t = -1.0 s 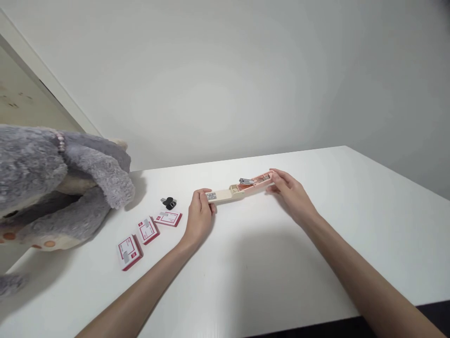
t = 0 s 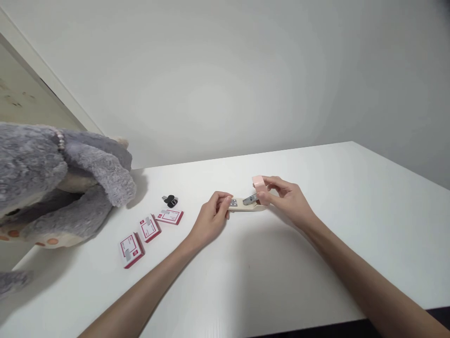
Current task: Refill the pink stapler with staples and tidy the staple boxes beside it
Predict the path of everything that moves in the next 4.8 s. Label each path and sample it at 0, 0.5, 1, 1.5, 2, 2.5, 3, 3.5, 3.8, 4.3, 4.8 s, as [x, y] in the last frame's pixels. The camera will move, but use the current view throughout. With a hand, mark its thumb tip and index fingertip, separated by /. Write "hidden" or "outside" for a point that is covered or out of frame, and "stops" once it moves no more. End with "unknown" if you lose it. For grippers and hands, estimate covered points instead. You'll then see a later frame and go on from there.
pink stapler: [250, 197] [252, 201] [253, 196] [255, 194] [260, 202] [266, 217] [270, 230] [275, 234] stops
red and white staple box: [170, 217] [170, 217] [170, 217] [170, 217] [155, 225] [210, 241] [266, 281] [314, 325] stops
red and white staple box: [150, 227] [150, 227] [150, 227] [150, 227] [150, 227] [150, 227] [150, 227] [150, 227] [149, 229] [188, 236] [250, 238]
red and white staple box: [131, 250] [131, 250] [131, 250] [131, 250] [131, 250] [131, 250] [131, 250] [131, 250] [148, 249] [177, 249] [241, 248]
left hand: [231, 197]/[233, 202] [232, 202]/[238, 204] [228, 199]/[230, 194] [230, 205]/[231, 198] [203, 234]/[197, 213] [204, 262]/[211, 238] [235, 279]/[256, 257] [232, 274]/[254, 250] [164, 246]/[153, 221] [195, 252]/[188, 222] [261, 261]/[251, 214]
right hand: [256, 193]/[253, 184] [247, 205]/[243, 196] [248, 201]/[246, 189] [250, 199]/[249, 185] [258, 208]/[254, 190] [267, 225]/[260, 200] [287, 231]/[266, 207] [298, 232]/[271, 210] [297, 230]/[273, 211] [295, 231]/[272, 212] [298, 231]/[271, 214]

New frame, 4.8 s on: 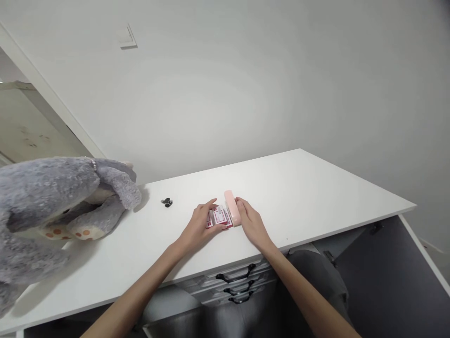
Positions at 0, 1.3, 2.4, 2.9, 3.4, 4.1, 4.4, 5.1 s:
pink stapler: [232, 207] [233, 207] [233, 207] [233, 207] [234, 208] [234, 208] [234, 208] [260, 196]
red and white staple box: [228, 220] [228, 220] [228, 220] [228, 220] [228, 220] [228, 220] [222, 224] [258, 215]
red and white staple box: [220, 216] [223, 213] [225, 214] [225, 214] [225, 214] [225, 214] [225, 215] [259, 205]
red and white staple box: [212, 219] [225, 221] [226, 223] [226, 223] [226, 223] [226, 223] [226, 224] [261, 213]
black binder clips: [167, 202] [167, 202] [187, 203] [222, 202] [222, 203] [222, 203] [222, 204] [250, 196]
left hand: [225, 226]/[218, 199] [219, 210]/[214, 205] [184, 213]/[188, 201] [209, 216]/[223, 203] [204, 210]/[209, 195] [180, 196]/[181, 191] [183, 196]/[184, 192] [185, 196]/[185, 192]
right hand: [239, 201]/[232, 199] [240, 200]/[232, 198] [240, 202]/[233, 200] [240, 201]/[233, 200] [239, 202]/[235, 200] [186, 231]/[191, 215] [192, 221]/[200, 206] [224, 209]/[229, 198]

